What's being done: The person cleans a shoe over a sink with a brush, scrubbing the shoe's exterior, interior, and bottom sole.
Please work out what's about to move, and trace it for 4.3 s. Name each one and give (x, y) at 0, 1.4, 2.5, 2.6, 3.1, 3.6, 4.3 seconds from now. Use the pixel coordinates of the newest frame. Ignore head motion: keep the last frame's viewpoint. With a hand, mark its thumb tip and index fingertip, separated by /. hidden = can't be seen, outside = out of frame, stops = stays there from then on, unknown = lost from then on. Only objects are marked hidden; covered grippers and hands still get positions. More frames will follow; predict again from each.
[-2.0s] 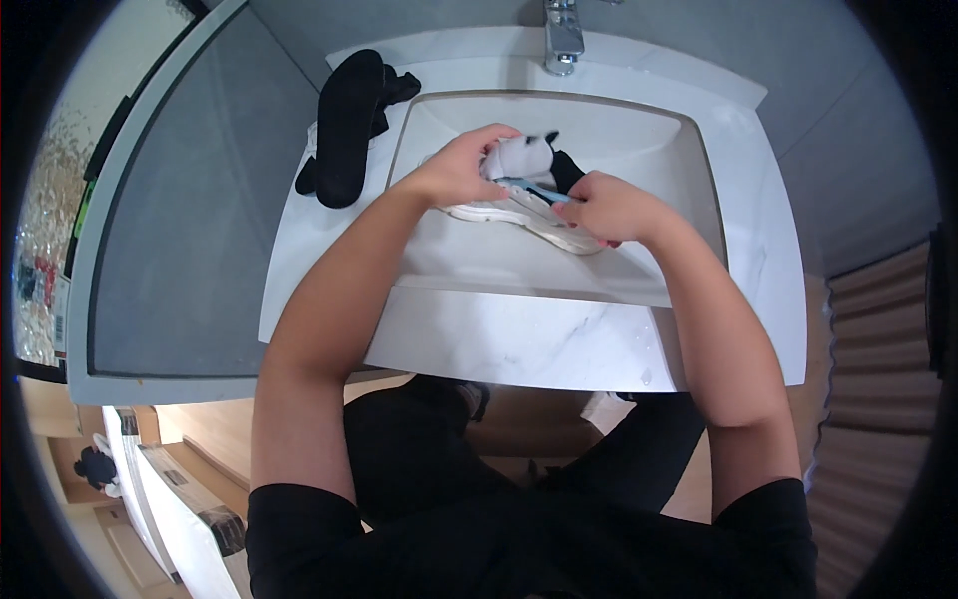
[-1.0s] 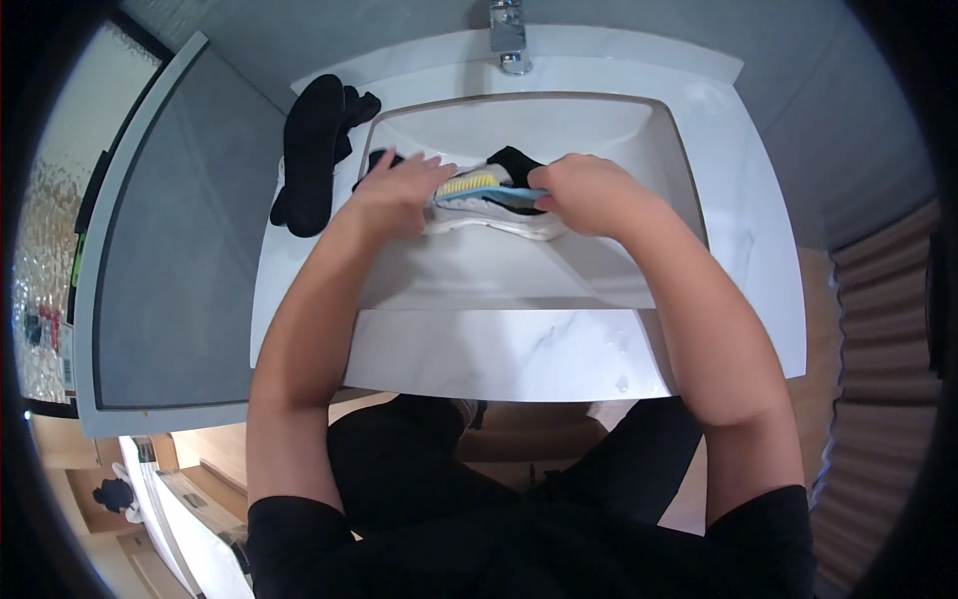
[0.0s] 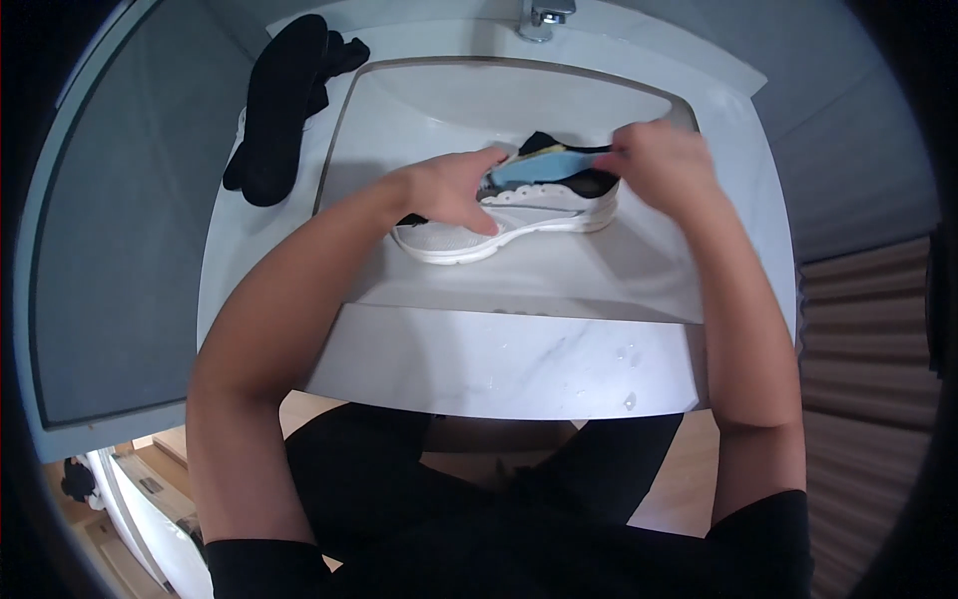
white sneaker with black lining: (509, 213) (506, 236) (507, 232) (516, 225) (503, 225) (500, 229) (506, 222)
blue brush with yellow bristles: (569, 162) (547, 173) (540, 173) (582, 152) (547, 174) (527, 171) (552, 174)
left hand: (490, 234)/(496, 160) (478, 259)/(514, 202) (472, 258)/(508, 186) (476, 248)/(508, 175) (473, 250)/(499, 171) (467, 255)/(500, 177) (479, 249)/(505, 168)
right hand: (603, 159)/(626, 165) (581, 165)/(603, 149) (575, 164)/(587, 144) (630, 145)/(645, 132) (587, 167)/(599, 149) (562, 168)/(577, 143) (589, 172)/(602, 153)

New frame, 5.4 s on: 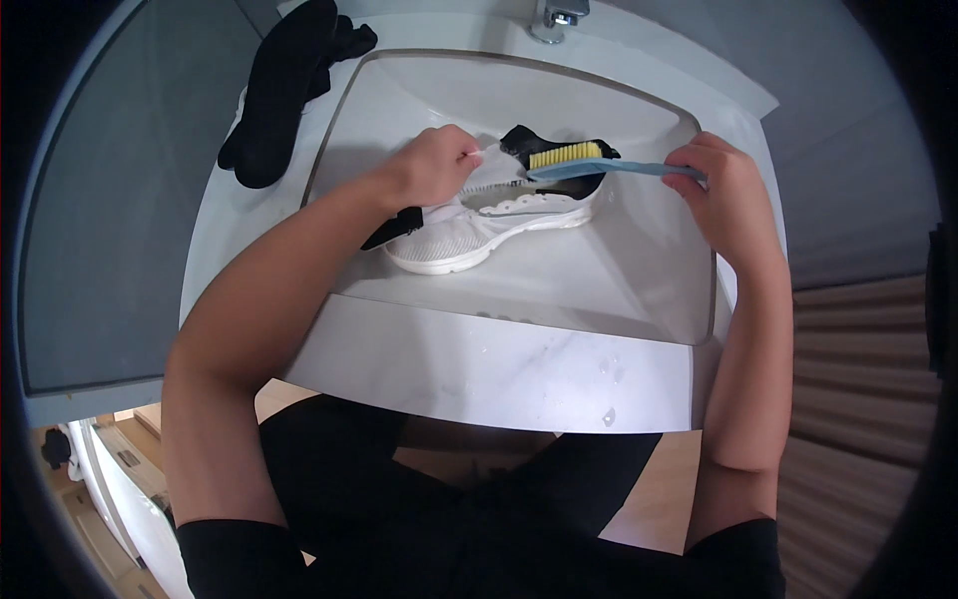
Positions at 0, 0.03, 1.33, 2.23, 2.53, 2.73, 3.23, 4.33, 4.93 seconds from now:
white sneaker with black lining: (491, 210) (492, 209) (506, 212) (495, 218) (494, 227) (539, 229) (524, 227) (536, 171) (499, 181)
blue brush with yellow bristles: (611, 166) (611, 167) (598, 166) (526, 215) (531, 220) (612, 179) (584, 208) (642, 129) (551, 186)
left hand: (476, 161)/(471, 164) (475, 163)/(471, 166) (468, 189)/(498, 163) (499, 178)/(509, 178) (503, 163)/(485, 177) (524, 159)/(499, 183) (525, 182)/(499, 186) (477, 177)/(463, 143) (430, 123)/(398, 127)
right hand: (675, 178)/(679, 169) (673, 178)/(678, 169) (641, 139)/(652, 163) (568, 178)/(578, 184) (566, 183)/(578, 187) (676, 153)/(676, 159) (639, 170)/(644, 178) (707, 131)/(709, 162) (607, 163)/(628, 194)

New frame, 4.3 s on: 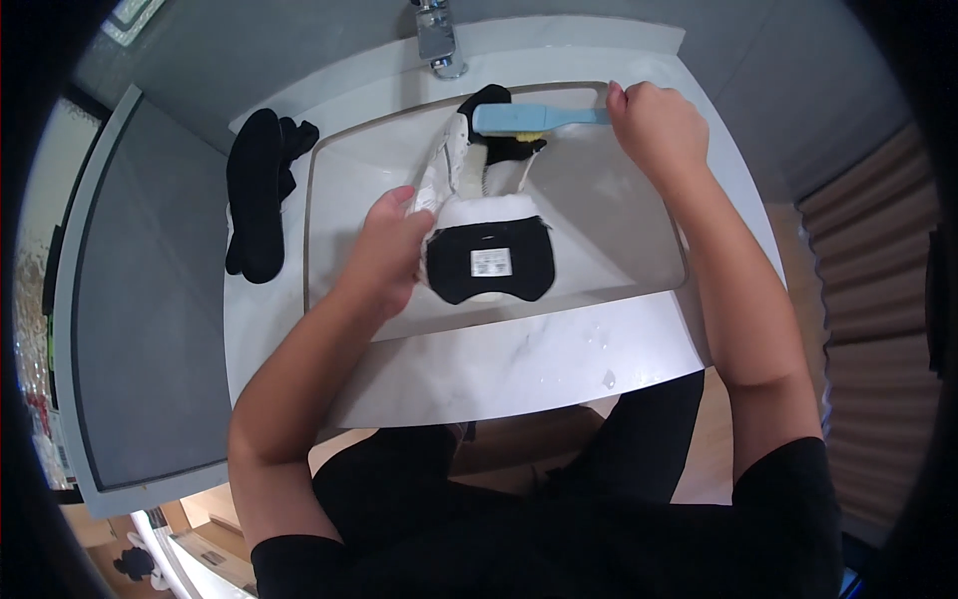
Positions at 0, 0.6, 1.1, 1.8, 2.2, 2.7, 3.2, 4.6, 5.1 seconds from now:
white sneaker with black lining: (482, 192) (453, 213) (479, 213) (495, 218) (498, 217) (509, 231) (500, 211) stops
blue brush with yellow bristles: (558, 117) (497, 199) (495, 217) (520, 190) (537, 207) (483, 209) (548, 188) (525, 188) (507, 202)
left hand: (432, 216)/(417, 192) (380, 187)/(357, 199) (413, 254)/(395, 270) (416, 247)/(404, 252) (420, 252)/(425, 214) (422, 241)/(441, 209) (421, 239)/(441, 213) (432, 244)/(432, 228) (429, 258)/(424, 228)
right hand: (613, 90)/(631, 117) (534, 160)/(566, 178) (534, 169)/(549, 170) (546, 151)/(585, 155) (584, 180)/(595, 183) (527, 125)/(526, 170) (594, 113)/(619, 159) (546, 141)/(561, 143) (514, 162)/(530, 160)

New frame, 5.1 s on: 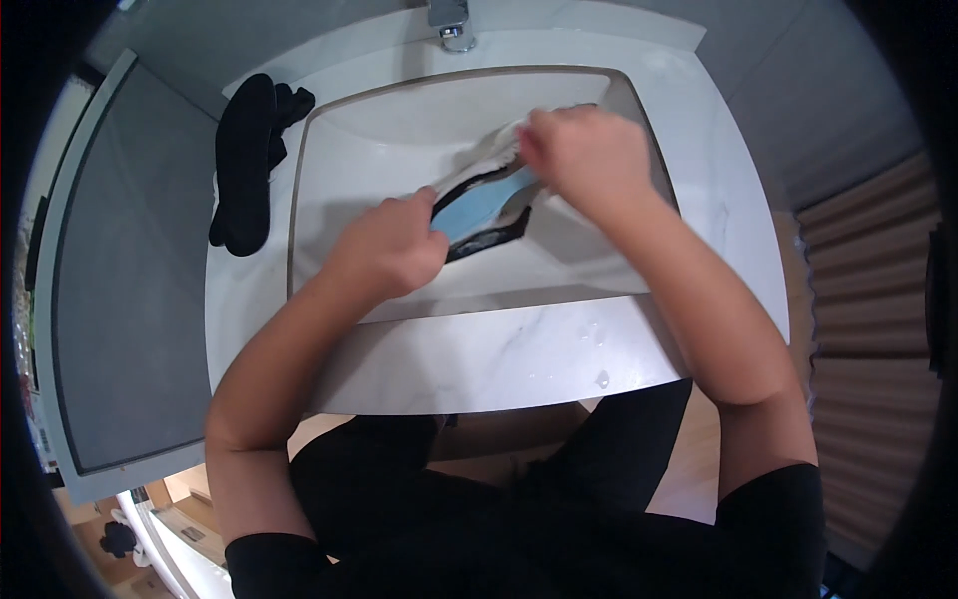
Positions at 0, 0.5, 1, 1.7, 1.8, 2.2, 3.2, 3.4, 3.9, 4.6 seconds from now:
white sneaker with black lining: (506, 195) (510, 198) (494, 187) (482, 178) (478, 177) (502, 189) (497, 191) (489, 176) (502, 190) (521, 205)
blue brush with yellow bristles: (512, 184) (558, 161) (515, 183) (547, 163) (530, 167) (551, 177) (580, 181) (543, 164) (506, 193) (576, 193)
left hand: (425, 237)/(421, 204) (428, 231)/(420, 210) (416, 215)/(426, 198) (415, 210)/(432, 184) (413, 207)/(421, 199) (411, 214)/(430, 186) (414, 219)/(427, 182) (420, 213)/(424, 180) (420, 219)/(435, 182) (423, 231)/(454, 179)
right hand: (524, 144)/(540, 143) (598, 112)/(611, 112) (536, 171)/(542, 160) (567, 146)/(567, 158) (546, 157)/(547, 169) (603, 163)/(578, 163) (612, 165)/(650, 174) (576, 149)/(613, 151) (534, 172)/(570, 176) (612, 177)/(645, 185)

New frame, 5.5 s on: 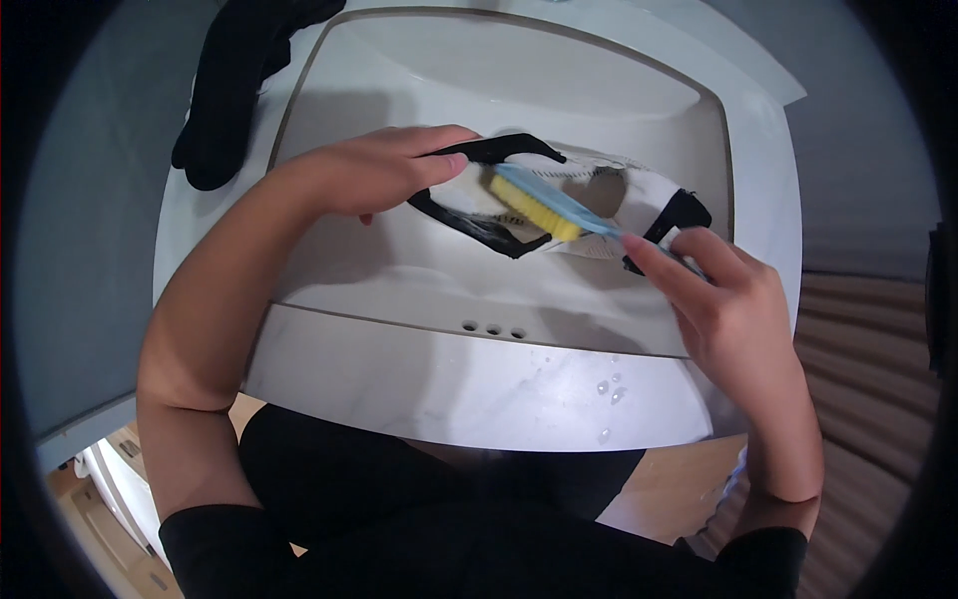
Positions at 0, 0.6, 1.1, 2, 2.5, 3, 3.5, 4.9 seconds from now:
white sneaker with black lining: (546, 199) (506, 190) (536, 211) (563, 202) (563, 197) (562, 188) (556, 204) (556, 206)
blue brush with yellow bristles: (591, 223) (501, 200) (562, 223) (592, 232) (642, 216) (562, 203) (607, 215) (614, 232)
left hand: (460, 165)/(471, 138) (463, 159)/(470, 141) (431, 176)/(472, 150) (429, 197)/(463, 141) (436, 183)/(486, 139) (450, 192)/(492, 143) (435, 213)/(491, 155) (427, 245)/(502, 157)
right hand: (687, 287)/(647, 237) (576, 232)/(620, 239) (657, 243)/(676, 276) (643, 273)/(659, 264) (692, 236)/(704, 244) (589, 212)/(603, 214) (651, 231)/(664, 238) (654, 252)/(675, 259)

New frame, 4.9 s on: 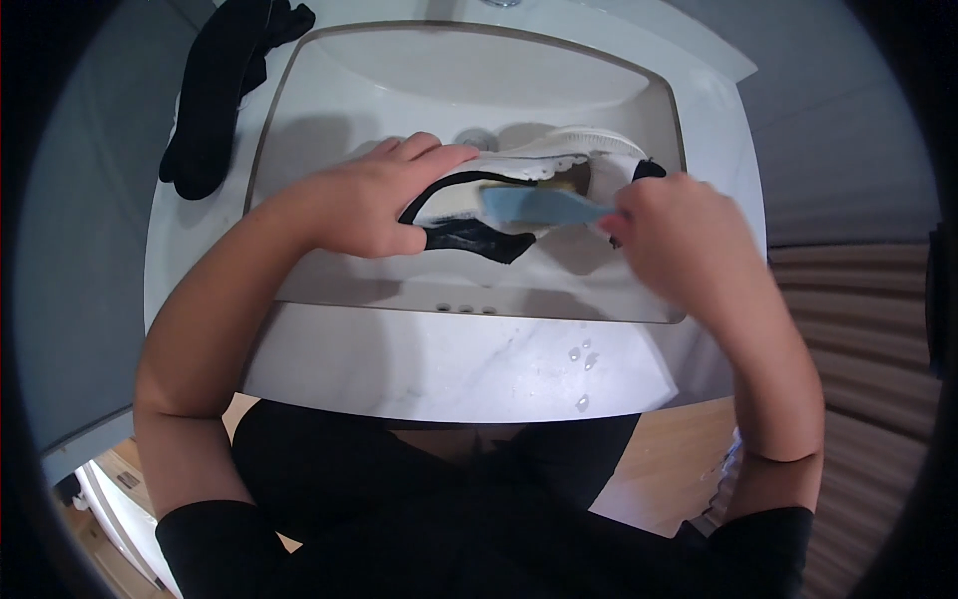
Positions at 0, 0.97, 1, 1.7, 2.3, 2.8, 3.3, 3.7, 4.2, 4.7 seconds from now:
white sneaker with black lining: (521, 192) (482, 172) (481, 174) (464, 162) (476, 165) (500, 163) (467, 170) (444, 180) (443, 181) (426, 178)
blue brush with yellow bristles: (576, 210) (489, 170) (491, 165) (502, 154) (545, 153) (547, 149) (543, 152) (467, 181) (491, 184) (460, 198)
left hand: (405, 237)/(468, 152) (399, 190)/(430, 144) (397, 190)/(427, 146) (391, 184)/(410, 148) (439, 178)/(411, 151) (467, 198)/(437, 152) (461, 124)/(461, 147) (428, 122)/(436, 149) (431, 116)/(443, 139) (439, 117)/(446, 129)
right hand: (615, 223)/(636, 229) (548, 170)/(576, 164) (532, 171)/(560, 162) (533, 170)/(567, 168) (601, 184)/(580, 160) (572, 209)/(568, 203) (561, 203)/(554, 197) (486, 254)/(488, 248) (512, 246)/(519, 249) (479, 247)/(460, 252)

